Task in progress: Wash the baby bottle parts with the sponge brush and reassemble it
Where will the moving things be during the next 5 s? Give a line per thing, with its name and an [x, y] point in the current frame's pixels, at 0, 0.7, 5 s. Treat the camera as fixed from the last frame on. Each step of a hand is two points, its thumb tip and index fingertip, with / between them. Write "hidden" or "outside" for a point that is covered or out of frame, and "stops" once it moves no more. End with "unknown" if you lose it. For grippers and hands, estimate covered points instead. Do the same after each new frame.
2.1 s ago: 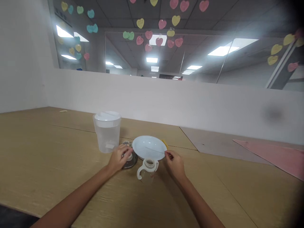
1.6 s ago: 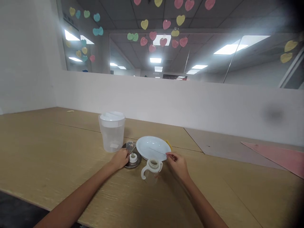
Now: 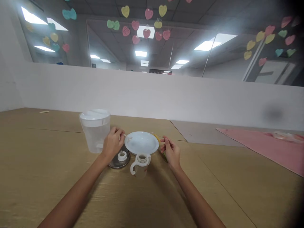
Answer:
clear silicone nipple: [127, 139] [134, 147] hidden
left hand: [122, 135]/[124, 134] [135, 147]/[137, 146] unknown
right hand: [165, 138]/[162, 137] [155, 149]/[151, 150] unknown

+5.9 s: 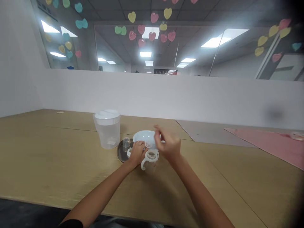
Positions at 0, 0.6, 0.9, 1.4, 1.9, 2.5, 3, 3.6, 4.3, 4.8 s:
thin wire cleaning brush: hidden [155, 144] [153, 143] [146, 156] [147, 160] [148, 151] [148, 149] [146, 138] [150, 149] [151, 148]
clear silicone nipple: [147, 145] [144, 144] [145, 146] [144, 145] [144, 145] [146, 147] [146, 147] [147, 148] [149, 151] [146, 145]
right hand: [157, 131]/[154, 127] [161, 145]/[161, 147] [158, 144]/[158, 144] [146, 176]/[143, 177] [144, 179]/[142, 180] [150, 168]/[146, 164] [151, 164]/[146, 158] [151, 157]/[146, 151] [151, 159]/[146, 154] [152, 163]/[148, 158]

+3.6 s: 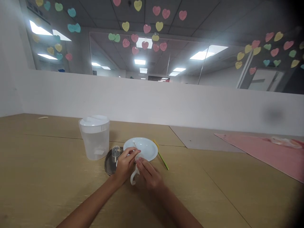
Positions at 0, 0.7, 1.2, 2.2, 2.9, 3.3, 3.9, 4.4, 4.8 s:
thin wire cleaning brush: [136, 149] [139, 162] [140, 162] [150, 150] [150, 151] [152, 153] [149, 149] [144, 151] [144, 151]
clear silicone nipple: [138, 158] [140, 161] [137, 155] hidden [143, 143] [146, 153] [142, 167] stops
white screw collar ring: [120, 164] [120, 164] [120, 164] [120, 164] [120, 164] [120, 164] [120, 164] [121, 157] [148, 175]
right hand: [142, 170]/[136, 163] [141, 172]/[136, 167] [142, 178]/[137, 172] [157, 152]/[155, 151] [156, 153]/[154, 153] [156, 153]/[154, 153] [158, 151]/[157, 151] [162, 150]/[162, 145] [139, 180]/[143, 160]

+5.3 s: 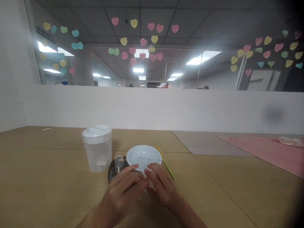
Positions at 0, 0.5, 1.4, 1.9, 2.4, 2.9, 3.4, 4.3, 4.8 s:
clear baby bottle with white handles: [147, 183] [146, 183] [142, 177] [141, 177] [141, 180] stops
clear silicone nipple: [149, 171] [150, 167] [147, 165] [144, 163] [145, 165] stops
white screw collar ring: [148, 180] [148, 175] [143, 170] [142, 170] [143, 171] [143, 173] stops
left hand: [141, 181]/[151, 178] [148, 189]/[143, 166] [144, 184]/[141, 162] [143, 185]/[139, 160] [144, 185]/[140, 164] [143, 185]/[145, 166] [143, 187]/[139, 158] [141, 185]/[145, 165] [142, 189]/[143, 162]
right hand: [149, 180]/[146, 168] [146, 175]/[146, 167] [153, 171]/[150, 173] [147, 173]/[147, 169] [146, 180]/[144, 179] [153, 175]/[150, 170] [153, 171]/[151, 164] [150, 173]/[149, 161] [147, 168]/[144, 157]

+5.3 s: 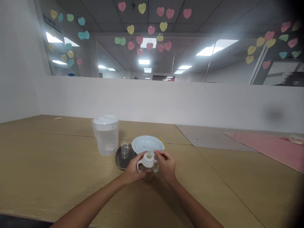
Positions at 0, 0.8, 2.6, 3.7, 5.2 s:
clear plastic bottle cap: [125, 151] [125, 151] [121, 138] [151, 154] [152, 154]
left hand: [147, 172]/[148, 152] [145, 170]/[146, 150] [123, 141]/[123, 135] [148, 162]/[149, 147] [152, 172]/[148, 148]
right hand: [156, 151]/[155, 153] [151, 159]/[151, 155] [152, 159]/[159, 148] [151, 160]/[154, 156] [150, 159]/[155, 149]

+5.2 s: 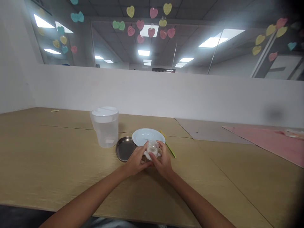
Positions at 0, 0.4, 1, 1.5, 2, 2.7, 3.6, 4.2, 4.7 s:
clear baby bottle with white handles: [151, 156] [150, 156] [152, 158] [152, 158] [149, 158] [155, 162] [153, 159] stops
clear silicone nipple: [153, 148] [154, 147] [152, 147] [153, 147] [151, 148] [161, 153] [172, 141] [179, 133] [169, 138]
white screw collar ring: [152, 151] [152, 152] [152, 152] [152, 152] [151, 152] [159, 155] [166, 140] [173, 131] [166, 138]
clear plastic bottle cap: [153, 146] [154, 147] [171, 136] [160, 142] [144, 138] stops
left hand: [153, 163]/[149, 140] [153, 162]/[148, 140] [153, 163]/[151, 144] [153, 162]/[152, 146] [152, 162]/[152, 149] [157, 168]/[156, 152] [156, 165]/[155, 148] stops
right hand: [151, 151]/[156, 141] [153, 149]/[154, 142] [166, 140]/[175, 131] [159, 142]/[160, 135] [148, 152]/[151, 148] [166, 137]/[167, 137] [160, 142]/[163, 135] [169, 133]/[174, 125] [161, 137]/[163, 132]

